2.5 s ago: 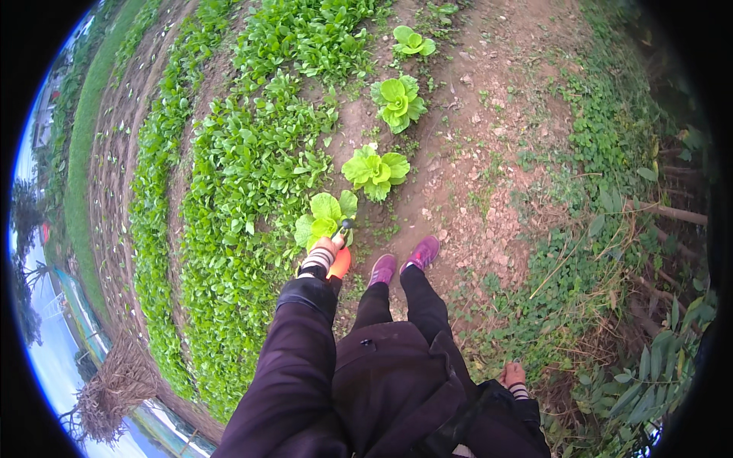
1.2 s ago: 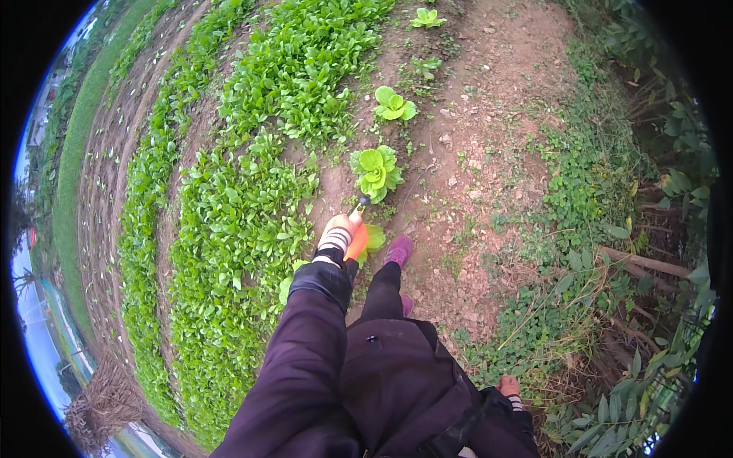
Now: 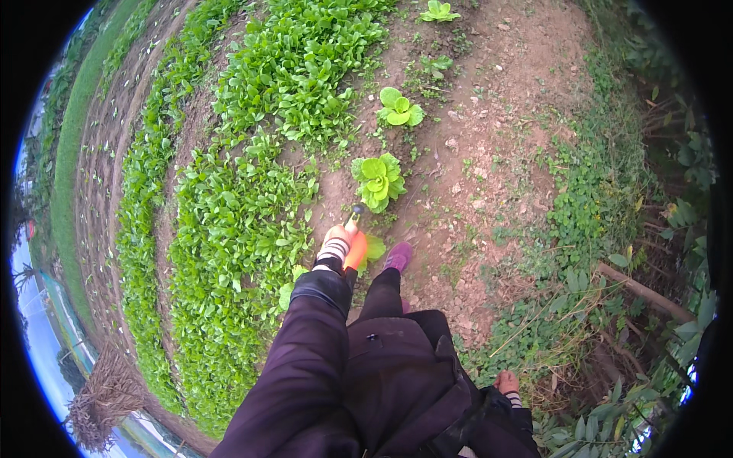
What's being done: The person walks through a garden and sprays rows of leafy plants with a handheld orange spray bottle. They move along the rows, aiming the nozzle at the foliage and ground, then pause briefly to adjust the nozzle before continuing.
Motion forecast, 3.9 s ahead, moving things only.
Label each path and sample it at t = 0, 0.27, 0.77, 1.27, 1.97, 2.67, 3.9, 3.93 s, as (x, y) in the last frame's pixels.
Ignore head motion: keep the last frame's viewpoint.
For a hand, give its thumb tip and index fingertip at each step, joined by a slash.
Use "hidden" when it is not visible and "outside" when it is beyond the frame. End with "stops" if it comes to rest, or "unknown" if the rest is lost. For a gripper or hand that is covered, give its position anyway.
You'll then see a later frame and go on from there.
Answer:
orange pump spray bottle: (355, 246) (349, 240) (354, 242) (383, 181) (388, 185) (375, 177) (420, 113) (420, 114)
left hand: (352, 222)/(346, 233) (344, 216)/(339, 230) (352, 218)/(346, 235) (376, 156)/(371, 174) (382, 159)/(378, 178) (371, 156)/(363, 169) (440, 118)/(440, 104) (440, 119)/(440, 102)
right hand: (502, 369)/(499, 375) (507, 362)/(503, 369) (519, 333)/(517, 340) (547, 268)/(546, 276) (560, 239)/(560, 247) (561, 235)/(560, 244) (458, 80)/(470, 74) (459, 84)/(472, 80)

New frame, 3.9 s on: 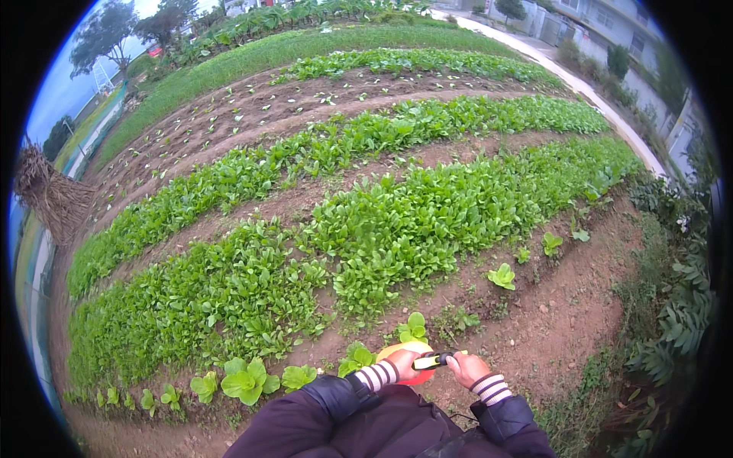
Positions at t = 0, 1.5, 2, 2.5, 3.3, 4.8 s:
orange pump spray bottle: (411, 361) (399, 370) (400, 372) (410, 374) (410, 368) (428, 366)
left hand: (420, 370)/(430, 361) (416, 382)/(415, 376) (422, 384)/(419, 380) (421, 386)/(427, 377) (426, 384)/(422, 379) (433, 378)/(437, 374)
right hand: (445, 362)/(457, 363) (435, 374)/(444, 368) (472, 380)/(480, 372) (445, 378)/(454, 371) (459, 380)/(467, 373) (468, 376)/(478, 370)

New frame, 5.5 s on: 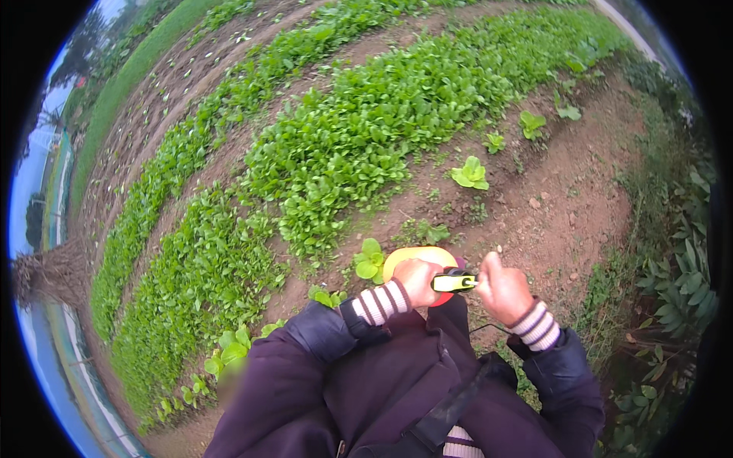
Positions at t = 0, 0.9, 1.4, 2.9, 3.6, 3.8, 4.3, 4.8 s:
orange pump spray bottle: (423, 275) (506, 210) (485, 213) (482, 208) (452, 207) (440, 216) (438, 217) (435, 226)
left hand: (442, 288)/(443, 284) (519, 231)/(514, 226) (512, 229)/(506, 221) (502, 229)/(495, 221) (467, 197)/(457, 206) (450, 202)/(441, 211) (448, 196)/(444, 205) (445, 207)/(439, 216)
right hand: (480, 275)/(488, 268) (581, 212)/(585, 205) (525, 212)/(532, 207) (517, 217)/(524, 211) (567, 272)/(569, 275) (559, 307)/(559, 310) (535, 356)/(533, 362) (531, 369)/(529, 373)

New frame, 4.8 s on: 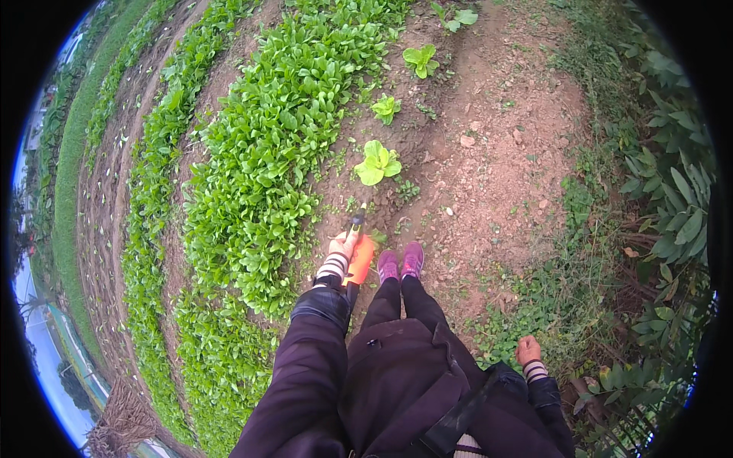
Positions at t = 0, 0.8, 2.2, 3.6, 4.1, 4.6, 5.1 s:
orange pump spray bottle: (357, 255) (354, 236) (421, 111) (446, 55) (447, 49) (442, 58) (447, 16)
left hand: (357, 232)/(357, 241) (355, 214)/(354, 222) (419, 96)/(418, 104) (443, 42)/(437, 50) (444, 36)/(439, 46) (441, 48)/(434, 56) (444, 5)/(441, 14)
right hand: (521, 338)/(520, 342) (527, 317)/(526, 321) (589, 196)/(588, 200) (601, 148)/(600, 151) (594, 115)/(594, 118) (592, 85)/(593, 88) (590, 94)/(591, 98)

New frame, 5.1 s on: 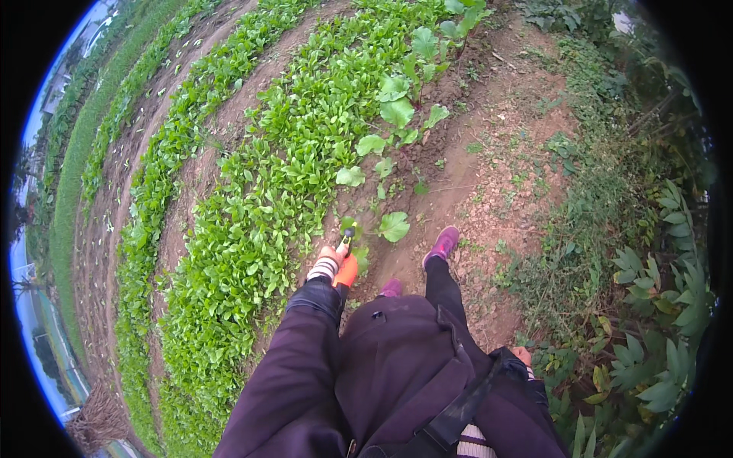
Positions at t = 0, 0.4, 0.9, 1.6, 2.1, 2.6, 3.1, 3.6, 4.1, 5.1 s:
orange pump spray bottle: (346, 267) (351, 239) (376, 193) (374, 228) (396, 168) (388, 129) (392, 106) (412, 65) (423, 88) (456, 46)
left hand: (348, 245)/(342, 258) (357, 215)/(349, 229) (378, 164)/(370, 180) (377, 200)/(369, 215) (399, 138)/(389, 154) (389, 92)/(384, 106) (389, 79)/(384, 91) (415, 46)/(406, 57) (423, 68)/(419, 76) (455, 31)/(451, 38)
right hand: (513, 349)/(512, 351) (520, 326)/(519, 330) (537, 313)/(534, 316) (529, 309)/(527, 313) (544, 294)/(542, 296) (552, 272)/(549, 273) (567, 220)/(564, 222) (571, 194)/(569, 196) (578, 199)/(577, 203) (591, 158)/(589, 160)

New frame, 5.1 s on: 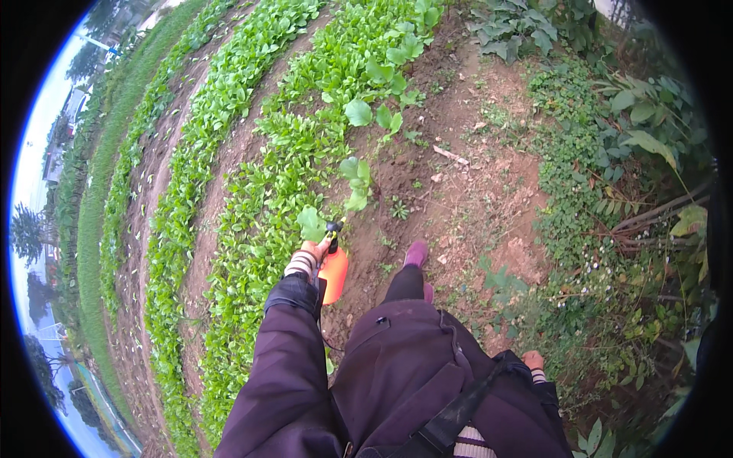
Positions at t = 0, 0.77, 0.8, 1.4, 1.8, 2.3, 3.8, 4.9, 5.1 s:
orange pump spray bottle: (332, 271) (351, 219) (351, 216) (361, 179) (365, 177) (371, 174) (404, 71) (429, 32) (427, 33)
left hand: (330, 237)/(326, 254) (353, 201)/(351, 214) (355, 197)/(353, 209) (354, 151)/(354, 166) (363, 154)/(361, 168) (366, 152)/(362, 166) (399, 57)/(398, 66) (422, 21)/(422, 28) (415, 21)/(418, 27)
right hand: (528, 350)/(525, 354) (550, 278)/(548, 284) (551, 278)/(549, 283) (560, 229)/(559, 233) (562, 217)/(561, 221) (555, 218)/(553, 221) (564, 129)/(563, 133) (569, 102)/(570, 107) (571, 99)/(572, 104)

